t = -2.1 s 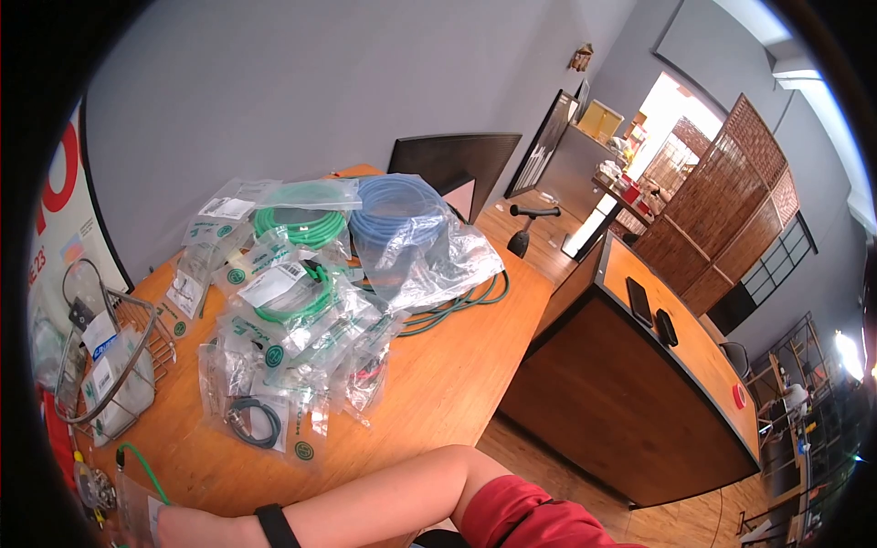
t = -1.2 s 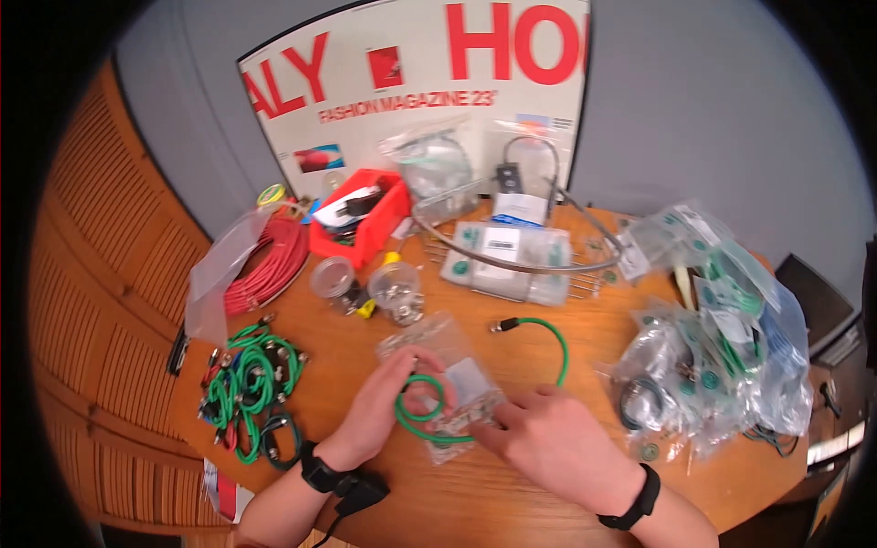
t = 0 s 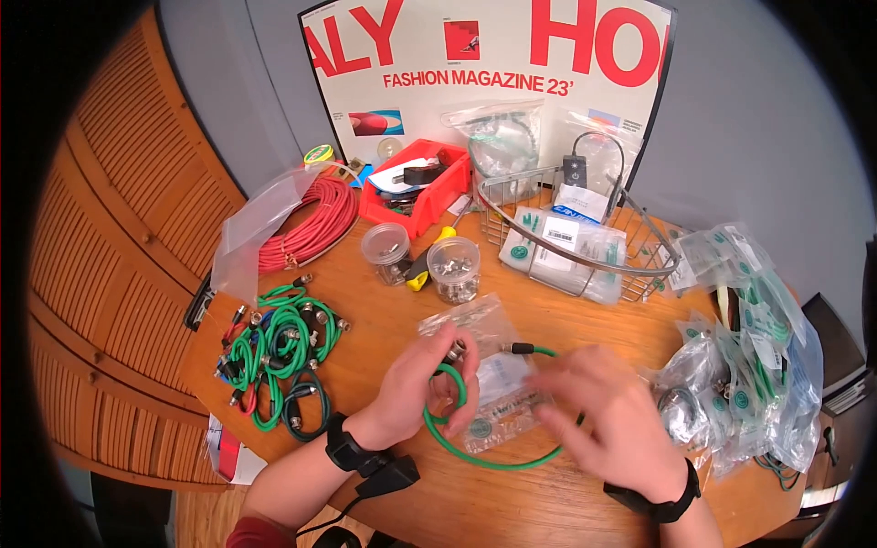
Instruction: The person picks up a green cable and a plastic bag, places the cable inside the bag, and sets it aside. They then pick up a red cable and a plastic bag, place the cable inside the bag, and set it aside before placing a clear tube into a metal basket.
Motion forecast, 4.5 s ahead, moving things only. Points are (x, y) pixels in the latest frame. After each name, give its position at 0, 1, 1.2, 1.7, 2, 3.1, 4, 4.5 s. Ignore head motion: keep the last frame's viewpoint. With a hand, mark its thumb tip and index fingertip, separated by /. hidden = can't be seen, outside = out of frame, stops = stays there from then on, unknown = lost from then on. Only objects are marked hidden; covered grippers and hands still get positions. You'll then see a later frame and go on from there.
short green cable with metal connectors: (459, 452) (512, 452) (520, 415) (518, 379) (519, 371) (503, 363) (508, 356) (522, 383)
left hand: (440, 316)/(459, 372) (492, 379)/(485, 422) (479, 362)/(477, 409) (458, 317)/(476, 374) (454, 313)/(479, 369) (461, 316)/(495, 347) (447, 308)/(470, 350) (471, 328)/(472, 371)
right hand: (540, 418)/(545, 392) (627, 332)/(620, 315) (674, 298)/(662, 276) (718, 298)/(716, 270) (721, 359)/(720, 322) (611, 458)/(593, 461) (605, 418)/(578, 396) (590, 423)/(573, 399)

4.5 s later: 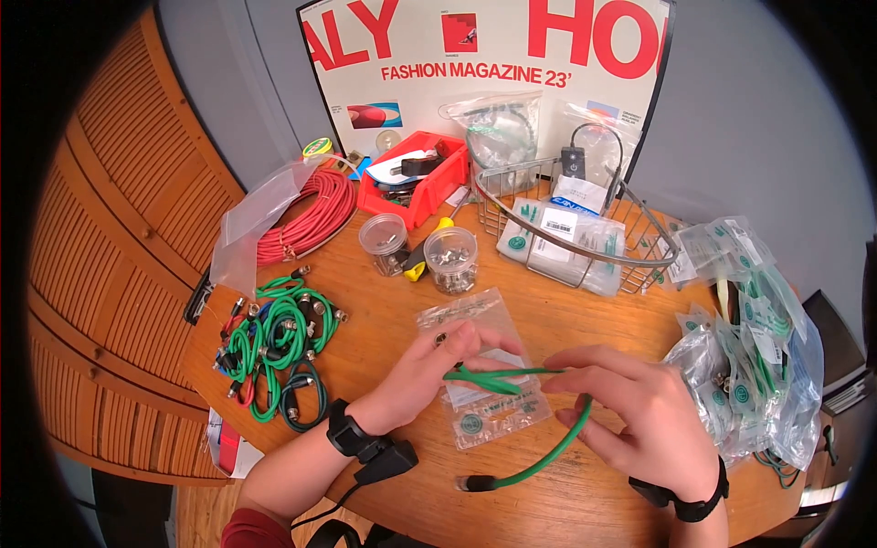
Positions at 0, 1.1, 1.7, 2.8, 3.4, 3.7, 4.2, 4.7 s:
short green cable with metal connectors: (518, 373) (540, 381) (516, 348) (505, 364) (509, 375) (504, 378) (503, 378) (485, 369)
left hand: (467, 317)/(468, 360) (470, 321)/(480, 343) (468, 340)/(475, 324) (446, 333)/(458, 298) (464, 345)/(478, 319) (451, 330)/(478, 325) (460, 334)/(481, 321) (409, 300)/(437, 293)
right hand: (587, 414)/(570, 389) (640, 343)/(626, 348) (605, 392)/(604, 383) (583, 416)/(593, 405) (580, 406)/(592, 400) (577, 407)/(589, 401) (570, 406)/(581, 400) (563, 408)/(577, 400)

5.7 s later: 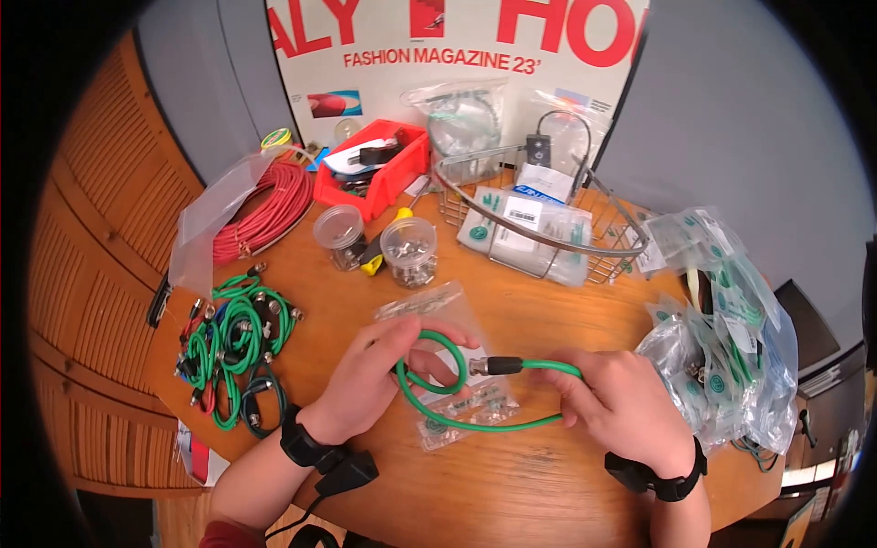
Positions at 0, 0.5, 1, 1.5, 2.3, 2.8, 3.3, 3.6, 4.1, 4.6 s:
short green cable with metal connectors: (459, 423) (460, 430) (470, 433) (477, 423) (475, 386) (442, 368) (436, 360) (437, 372) (438, 362) (443, 345)
left hand: (407, 309)/(453, 338) (420, 338)/(474, 379) (436, 360)/(489, 401) (469, 390)/(501, 405) (457, 375)/(495, 370) (441, 341)/(477, 323) (426, 332)/(455, 318) (437, 334)/(466, 334) (423, 327)/(460, 337) (427, 327)/(459, 330)
right hand: (556, 378)/(559, 379) (554, 375)/(554, 372) (542, 398)/(543, 386) (527, 419)/(512, 364) (468, 474)/(453, 454) (509, 437)/(490, 427) (536, 423)/(497, 384) (536, 422)/(498, 383) (567, 413)/(530, 360) (700, 399)/(654, 315)

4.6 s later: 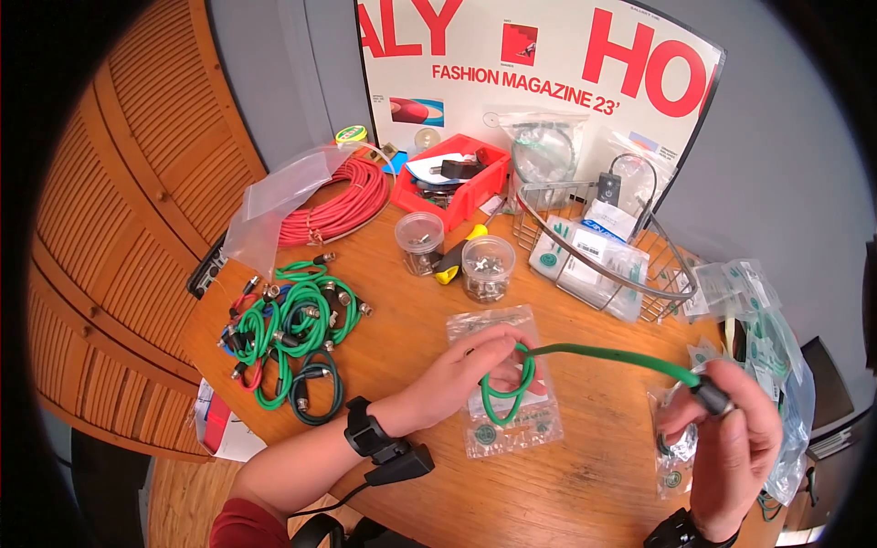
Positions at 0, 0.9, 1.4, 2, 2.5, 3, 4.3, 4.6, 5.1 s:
short green cable with metal connectors: (532, 356) (543, 362) (544, 367) (538, 373) (542, 353) (543, 423) (536, 469) (528, 463) (528, 460)
left hand: (506, 339)/(532, 347) (499, 322)/(540, 336) (511, 334)/(550, 341) (485, 303)/(534, 336) (487, 307)/(531, 319) (503, 329)/(542, 366) (546, 419)/(552, 445) (548, 431)/(553, 454) (536, 423)/(555, 442)
right hand: (740, 415)/(712, 350) (820, 328)/(805, 295) (807, 323)/(797, 289) (817, 319)/(806, 295) (815, 316)/(801, 291) (762, 325)/(765, 286) (564, 452)/(569, 421) (548, 456)/(559, 426) (544, 459)/(554, 426)

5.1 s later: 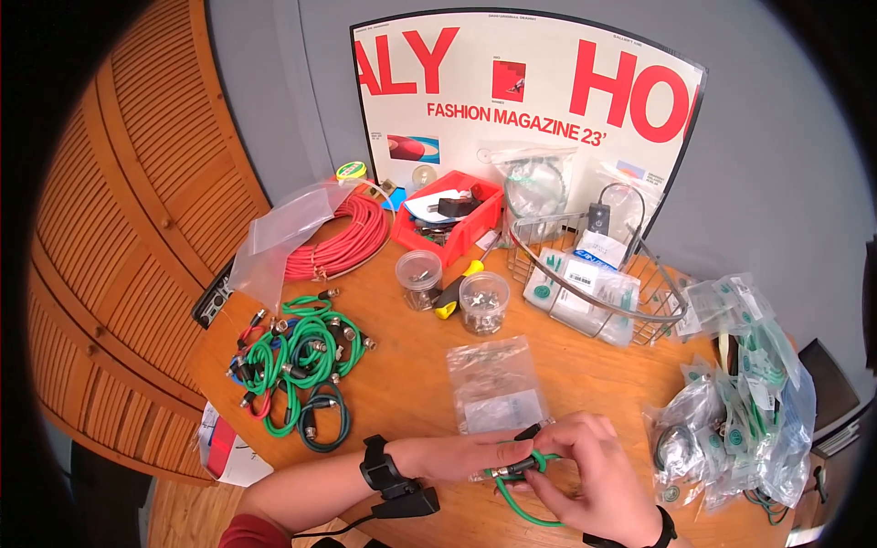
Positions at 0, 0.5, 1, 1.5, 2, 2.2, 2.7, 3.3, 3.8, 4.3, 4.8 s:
short green cable with metal connectors: (523, 479) (520, 476) (531, 418) (507, 398) (513, 392) (515, 383) (517, 370) (517, 350) (512, 359) (504, 370) (536, 395)
left hand: (530, 446)/(551, 463) (528, 438)/(547, 459) (521, 398)/(542, 403) (495, 364)/(507, 378) (477, 349)/(498, 364) (472, 345)/(498, 361) (473, 341)/(495, 360) (500, 365)/(497, 340) (500, 366)/(491, 356) (485, 353)/(488, 334) (495, 363)/(526, 349)
right hand: (538, 478)/(544, 448) (537, 466)/(542, 448) (546, 466)/(541, 450) (556, 455)/(555, 429) (607, 459)/(588, 429) (646, 458)/(620, 422) (701, 442)/(663, 409) (684, 381)/(670, 346) (645, 435)/(632, 408) (531, 503)/(539, 475) (525, 499)/(521, 476)

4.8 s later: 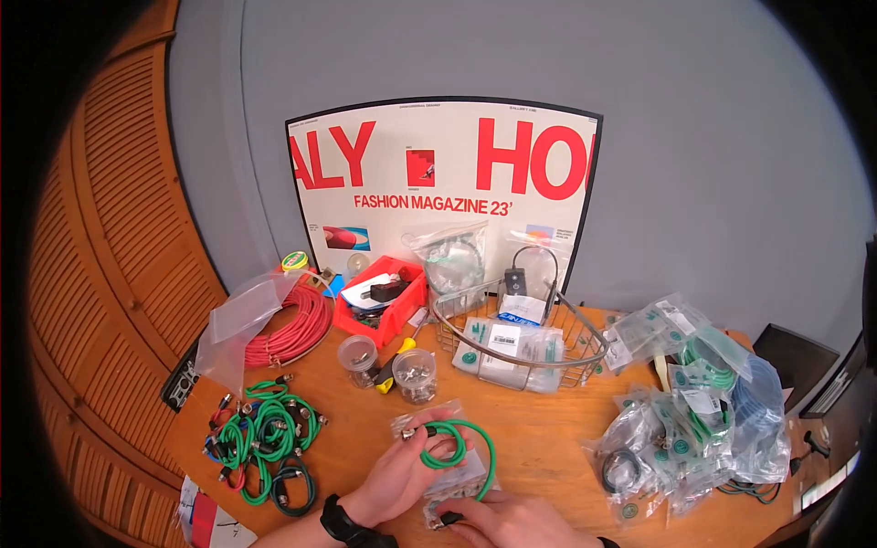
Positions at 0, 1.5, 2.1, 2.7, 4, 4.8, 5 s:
short green cable with metal connectors: (458, 447) (464, 462) (463, 466) (447, 462) (426, 434) (445, 463) (446, 455)
left hand: (421, 425)/(449, 410) (478, 509)/(460, 411) (476, 515)/(459, 421) (470, 503)/(442, 411) (443, 466)/(419, 396) (460, 503)/(462, 446) (463, 485)/(460, 430)
right hand: (462, 531)/(455, 512) (489, 501)/(474, 477) (467, 512)/(460, 487) (472, 501)/(479, 440) (476, 500)/(472, 459) (512, 468)/(503, 441) (511, 472)/(499, 443)

